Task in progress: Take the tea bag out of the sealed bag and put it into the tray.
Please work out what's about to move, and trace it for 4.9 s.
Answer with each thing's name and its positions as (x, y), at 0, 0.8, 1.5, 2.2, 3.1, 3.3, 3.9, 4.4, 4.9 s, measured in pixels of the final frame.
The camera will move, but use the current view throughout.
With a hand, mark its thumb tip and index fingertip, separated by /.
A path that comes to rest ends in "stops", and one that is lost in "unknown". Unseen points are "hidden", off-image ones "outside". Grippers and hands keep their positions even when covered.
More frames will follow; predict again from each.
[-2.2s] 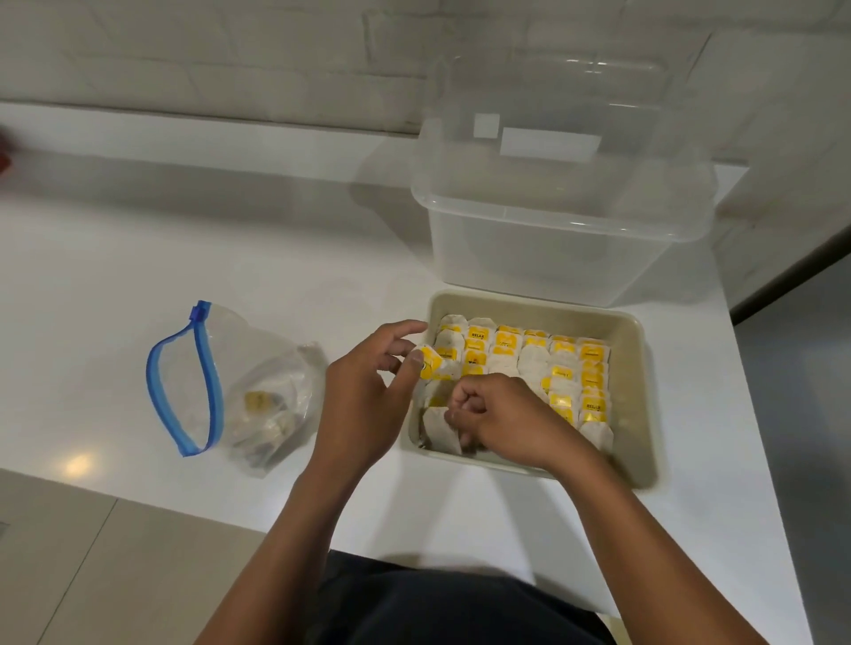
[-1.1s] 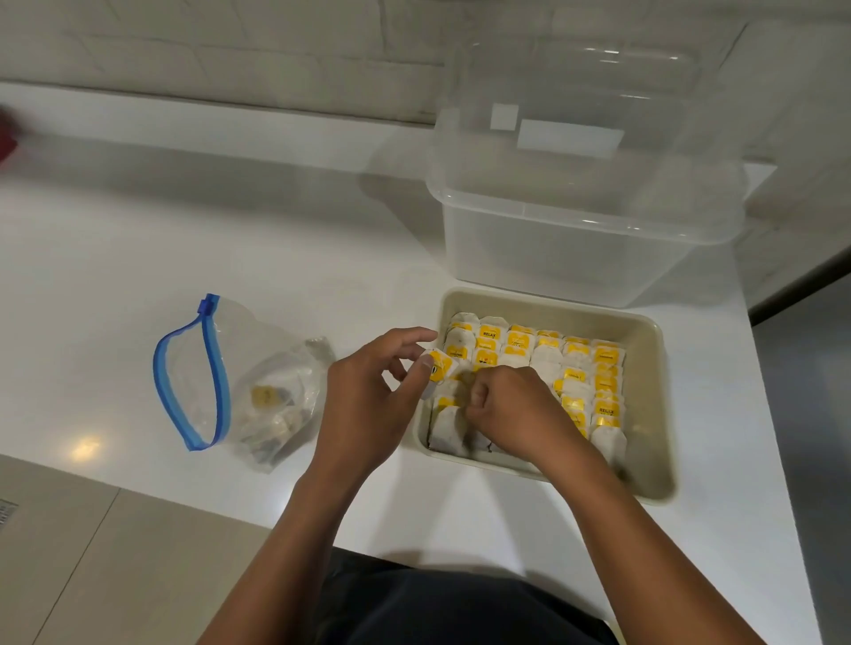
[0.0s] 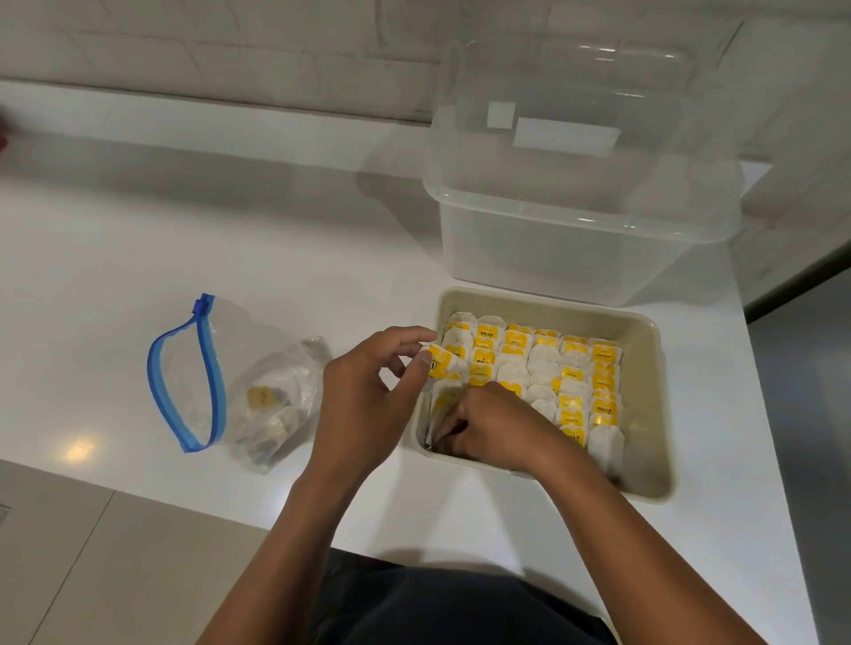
clear zip bag with blue seal: (237, 384) (237, 384) (237, 384) (237, 384) (237, 384) (237, 384) (237, 384) (237, 384) (278, 396)
tea bag with yellow tag: (439, 360) (440, 354) (484, 432) (472, 437) (476, 435) (477, 434) (470, 430) stops
left hand: (425, 355)/(435, 338) (427, 346)/(432, 326) (432, 360)/(433, 336) (428, 370)/(433, 348) (429, 373)/(433, 353) (428, 374)/(434, 354) (327, 383)/(331, 360) (171, 400)/(94, 349) (212, 435)/(188, 362)
right hand: (439, 445)/(430, 443) (468, 414)/(452, 423) (493, 423)/(486, 429) (475, 419)/(477, 426) (484, 409)/(486, 413) (486, 439)/(477, 450) (348, 377)/(337, 389) (148, 421)/(134, 426) (245, 421)/(260, 412)

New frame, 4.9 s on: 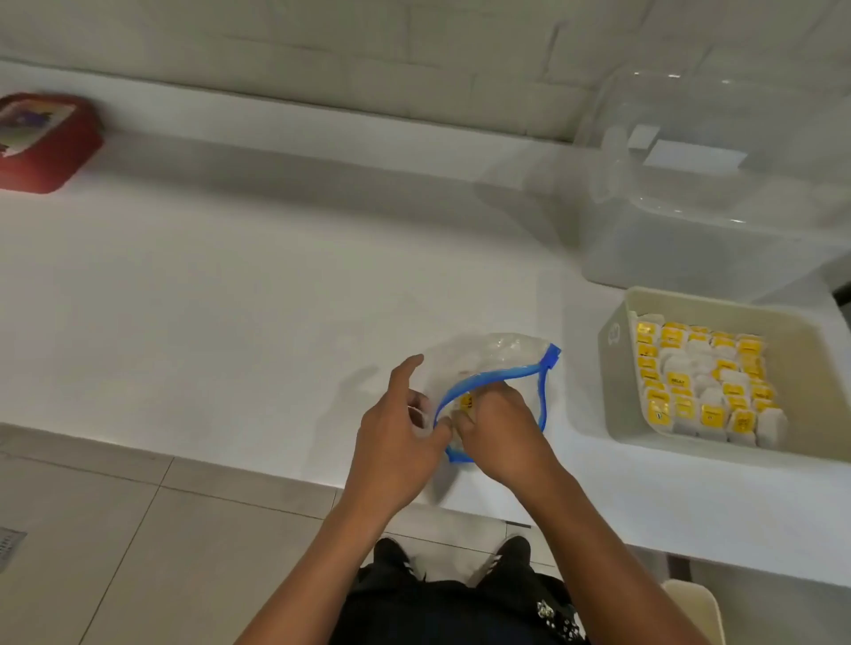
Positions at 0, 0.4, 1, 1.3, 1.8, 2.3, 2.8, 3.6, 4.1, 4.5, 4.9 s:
clear zip bag with blue seal: (489, 386) (484, 399) (481, 396) (483, 408) (484, 398) (471, 385) (472, 393) stops
tea bag with yellow tag: hidden hidden hidden hidden hidden (455, 407) (461, 376) (564, 385) (768, 374) (719, 383) (719, 420)
tea bag with yellow tag: hidden (461, 405) (454, 411) (451, 419) (454, 406) (487, 393) (516, 369) (619, 373) (799, 378) (780, 389) (758, 407)
left hand: (449, 422)/(421, 353) (443, 423)/(416, 361) (432, 433)/(408, 358) (429, 429)/(415, 357) (437, 408)/(423, 357) (428, 393)/(412, 344) (448, 357)/(459, 336) (561, 358)/(578, 361) (758, 325)/(780, 353) (713, 375)/(732, 359) (725, 413)/(718, 408)
right hand: (462, 410)/(464, 403) (458, 411)/(459, 416) (459, 412)/(461, 417) (446, 423)/(446, 420) (461, 416)/(458, 413) (486, 399)/(484, 404) (478, 374)/(477, 385) (598, 392)/(585, 375) (795, 343)/(785, 368) (765, 376)/(772, 375) (754, 399)/(766, 402)

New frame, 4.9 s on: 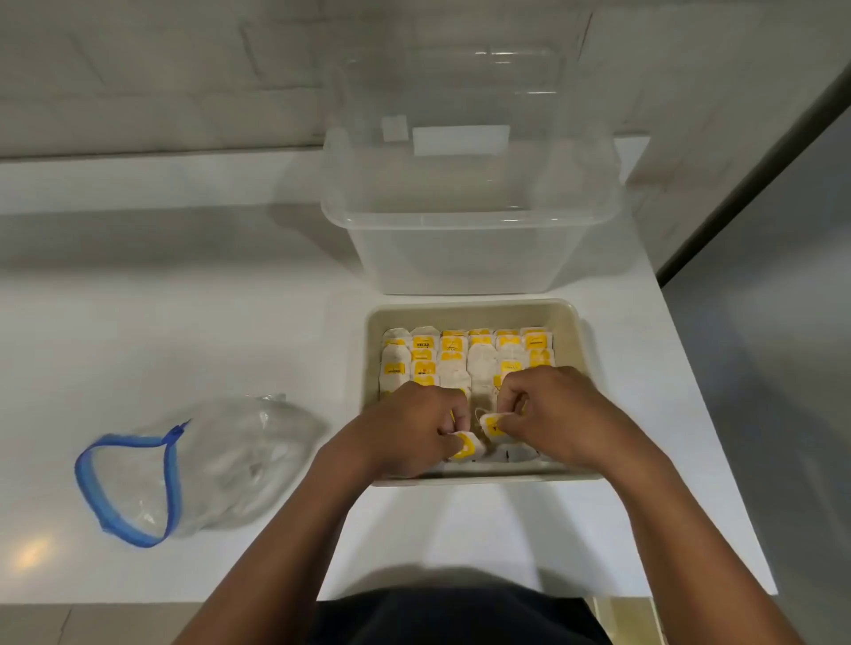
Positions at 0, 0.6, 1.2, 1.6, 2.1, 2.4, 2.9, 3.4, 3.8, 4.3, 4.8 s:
clear zip bag with blue seal: (197, 468) (197, 468) (197, 468) (197, 468) (197, 468) (197, 468) (197, 468) (197, 468) (193, 475) (155, 501) (125, 505)
tea bag with yellow tag: (463, 447) (459, 443) (460, 446) (460, 447) (460, 450) (459, 447) (449, 448) (439, 449) stops
tea bag with yellow tag: (493, 427) (492, 446) (490, 448) (488, 446) (490, 446) (490, 446) (480, 448) (470, 449) stops
tea bag with yellow tag: hidden hidden hidden hidden hidden hidden hidden hidden hidden (225, 471) (187, 475)
left hand: (465, 439)/(462, 433) (456, 425)/(466, 419) (464, 444)/(470, 413) (461, 450)/(463, 406) (460, 462)/(458, 399) (463, 462)/(459, 397) (364, 447)/(359, 431) (93, 528)/(76, 510) (130, 490)/(103, 428) (123, 507)/(113, 465) (129, 484)/(134, 452)
right hand: (495, 417)/(500, 421) (495, 429)/(498, 434) (500, 427)/(501, 432) (493, 425)/(500, 427) (494, 460)/(515, 440) (486, 453)/(514, 435) (372, 439)/(368, 448) (102, 522)/(83, 535) (148, 536)/(168, 490) (237, 470)/(249, 461) (174, 473)/(193, 460)

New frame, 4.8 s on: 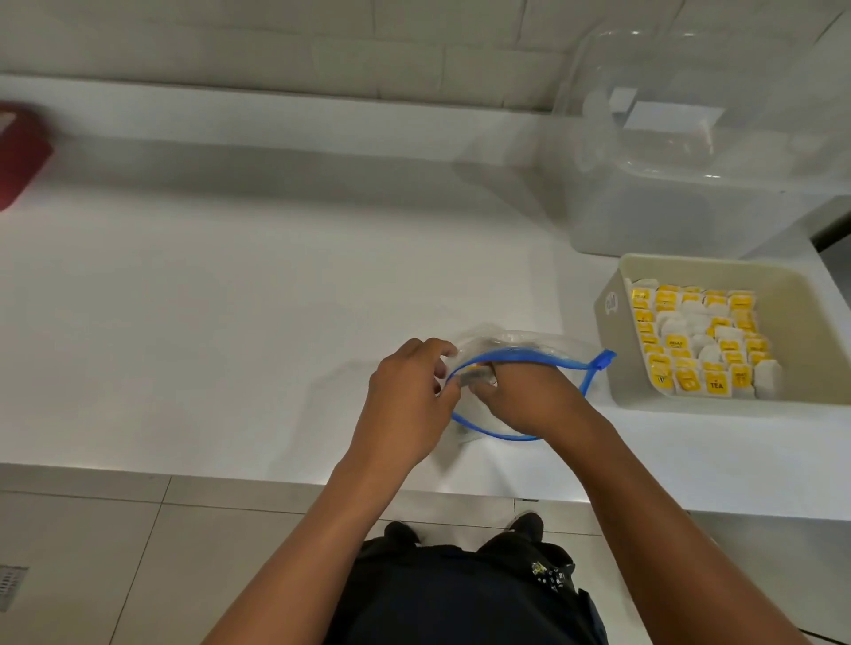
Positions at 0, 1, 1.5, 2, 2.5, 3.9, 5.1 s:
clear zip bag with blue seal: (516, 379) (499, 353) (499, 353) (505, 376) (514, 386) (502, 376) (568, 375)
tea bag with yellow tag: (479, 379) (474, 374) (433, 355) (443, 378) (446, 340) (449, 364) (688, 304)
tea bag with yellow tag: hidden hidden hidden hidden hidden (514, 344) (721, 292)
left hand: (457, 375)/(458, 349) (473, 396)/(482, 357) (437, 359)/(437, 356) (451, 374)/(447, 385) (451, 339)/(450, 345) (453, 358)/(451, 365) (717, 312)/(715, 303)
right hand: (475, 375)/(475, 369) (485, 353)/(468, 383) (490, 347)/(466, 337) (470, 388)/(473, 399) (480, 407)/(474, 395) (540, 326)/(529, 337) (733, 306)/(726, 279)

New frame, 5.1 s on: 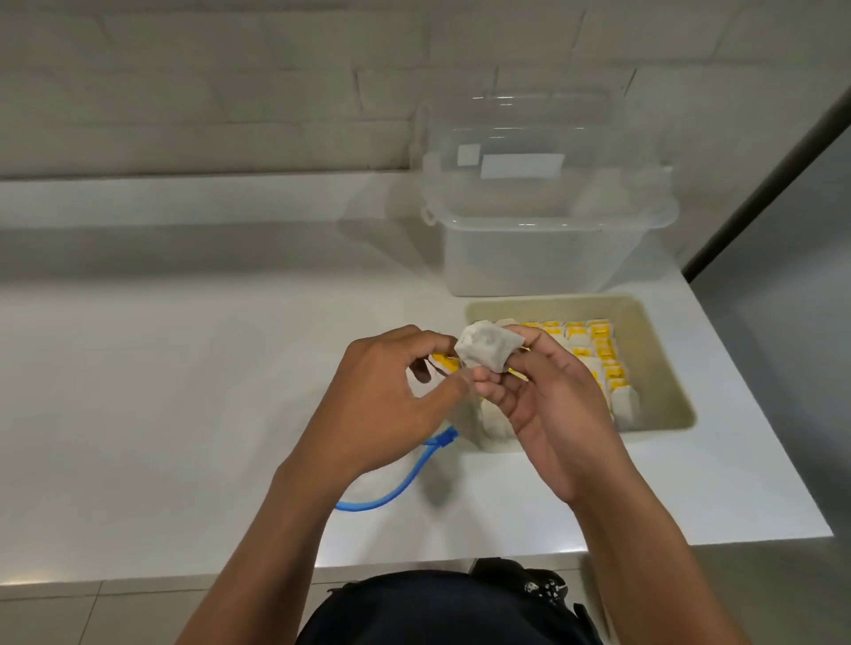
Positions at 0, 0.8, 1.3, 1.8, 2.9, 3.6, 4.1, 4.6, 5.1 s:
tea bag with yellow tag: (445, 363) (594, 364) (581, 362) (585, 396) (603, 407) (616, 417) (614, 426) (604, 416) (605, 419)
tea bag with yellow tag: (488, 346) (627, 374) (646, 402) (637, 411) (674, 404) (670, 417) (663, 420) hidden hidden
left hand: (470, 369)/(472, 359) (618, 374)/(607, 373) (582, 369)/(589, 352) (584, 391)/(583, 392) (597, 401)/(598, 402) (617, 415)/(601, 414) (616, 422)/(602, 414) (595, 398)/(583, 386) (595, 390)/(586, 386)
right hand: (501, 358)/(488, 333) (623, 366)/(628, 370) (640, 400)/(638, 397) (632, 382)/(632, 382) (667, 365)/(647, 366) (660, 399)/(635, 394) (635, 397)/(620, 402) (617, 410)/(612, 406) (613, 407)/(604, 406)

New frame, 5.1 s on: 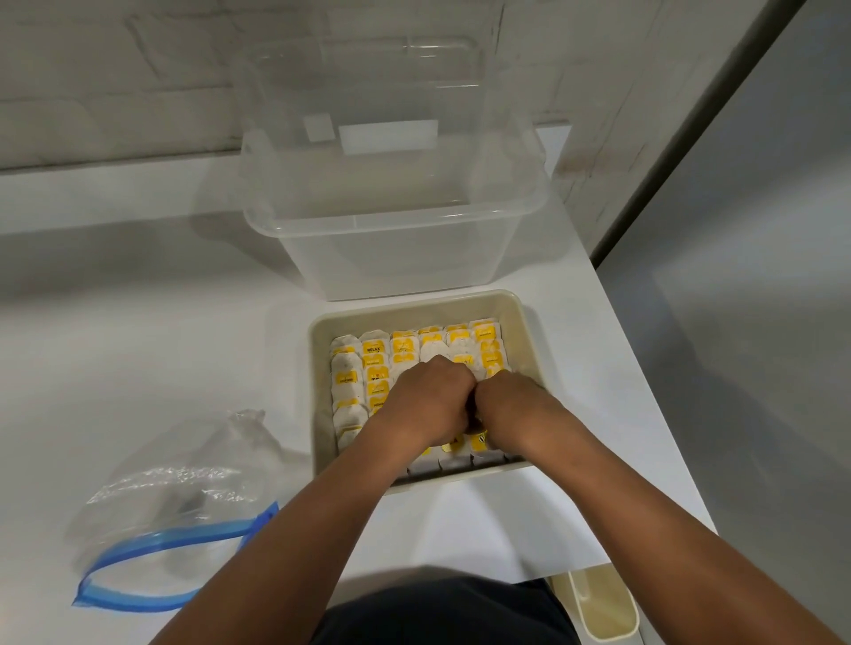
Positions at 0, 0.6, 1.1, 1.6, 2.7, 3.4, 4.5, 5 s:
clear zip bag with blue seal: (174, 512) (174, 512) (174, 512) (181, 516) (195, 510) outside (192, 581) (184, 583)
tea bag with yellow tag: hidden hidden hidden hidden (83, 600) (154, 513) (358, 414) (343, 411)
left hand: (472, 407)/(464, 402) (374, 413)/(372, 412) (116, 581)/(111, 572) (93, 561)/(80, 558) (80, 511)/(96, 506) (123, 510)/(146, 503) (351, 422)/(351, 415) (351, 391)/(363, 404)
right hand: (493, 423)/(488, 420) (402, 398)/(399, 408) (130, 573)/(112, 591) (188, 532)/(185, 516) (100, 587)/(100, 621) (166, 541)/(143, 545) (378, 392)/(377, 394) (367, 413)/(349, 371)

